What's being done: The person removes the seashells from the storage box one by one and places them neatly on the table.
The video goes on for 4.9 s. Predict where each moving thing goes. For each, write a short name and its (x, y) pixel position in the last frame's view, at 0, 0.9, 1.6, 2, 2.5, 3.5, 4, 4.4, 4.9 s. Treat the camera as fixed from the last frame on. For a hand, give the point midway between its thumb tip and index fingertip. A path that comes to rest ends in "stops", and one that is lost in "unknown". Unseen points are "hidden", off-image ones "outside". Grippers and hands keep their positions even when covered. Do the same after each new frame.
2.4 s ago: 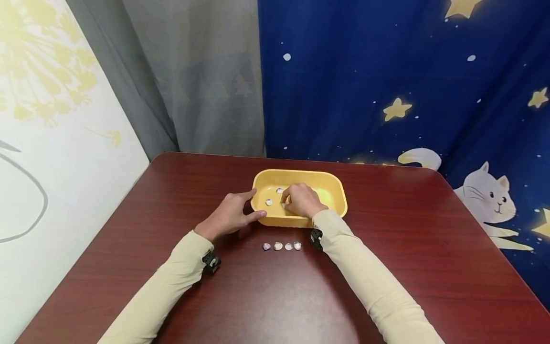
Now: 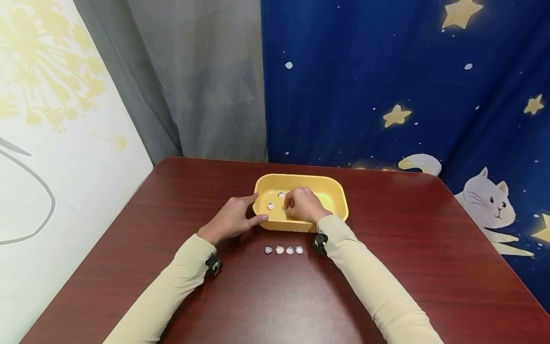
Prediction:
small white-purple seashell: hidden (297, 205) (301, 207) (299, 210) (301, 210) (296, 216) (282, 237) (278, 248) (274, 253)
right hand: (283, 211) (290, 206) (294, 209) (292, 212) (294, 211) (288, 216) (274, 238) (270, 251) (267, 258)

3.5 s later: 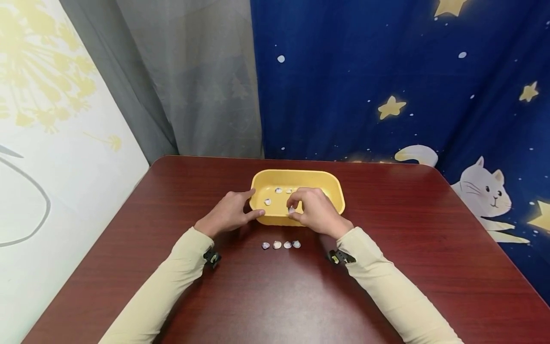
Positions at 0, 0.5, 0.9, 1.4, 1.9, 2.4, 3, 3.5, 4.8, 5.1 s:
small white-purple seashell: (291, 211) (278, 232) (274, 243) (270, 248) (268, 256) stops
right hand: (284, 212) (270, 233) (266, 246) (264, 253) (261, 260) (260, 258) (259, 259) (258, 257) (270, 208) (269, 208)

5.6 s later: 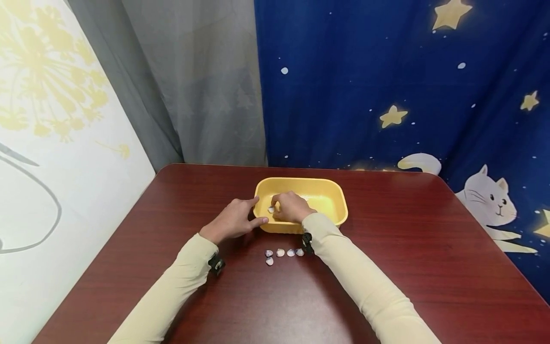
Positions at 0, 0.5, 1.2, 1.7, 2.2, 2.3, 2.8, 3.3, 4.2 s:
larger white seashell: (271, 210) (269, 213) hidden hidden hidden hidden (276, 212) (280, 210) (283, 218)

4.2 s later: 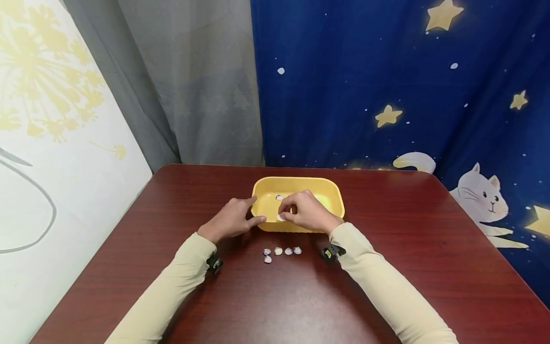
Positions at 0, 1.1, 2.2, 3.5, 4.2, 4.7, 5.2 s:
larger white seashell: (281, 217) (279, 244) (280, 260) stops
right hand: (274, 217) (274, 242) (273, 257) (273, 255) (284, 235) (290, 229) (296, 216)

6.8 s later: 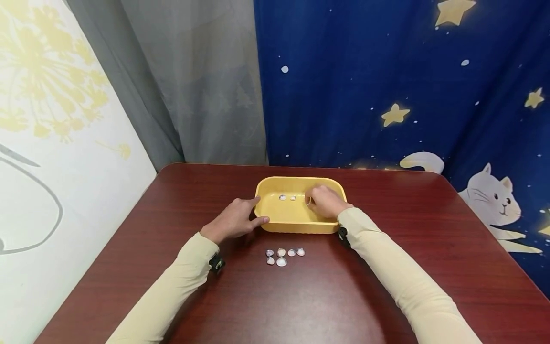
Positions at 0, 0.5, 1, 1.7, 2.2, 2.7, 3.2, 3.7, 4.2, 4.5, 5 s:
cream-white seashell: (308, 202) (302, 219) hidden hidden (301, 213) (300, 222) (298, 236) (297, 246) (293, 259) (294, 263) (294, 265)
right hand: (305, 205) (306, 207) (291, 216) (294, 215) (294, 214) (292, 223) (291, 238) (291, 249) (291, 261) (291, 266) (290, 268)

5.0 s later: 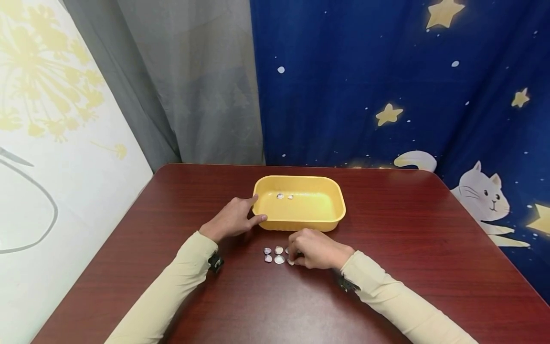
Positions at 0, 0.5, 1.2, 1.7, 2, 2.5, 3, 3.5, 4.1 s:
white seashell with dark edge: (280, 195) (280, 195) (280, 195) (280, 195) (280, 195) (281, 199) (282, 204) (286, 205) (286, 206)
right hand: (288, 264) (285, 264) (282, 216) (283, 208) (277, 202) (276, 206) stops

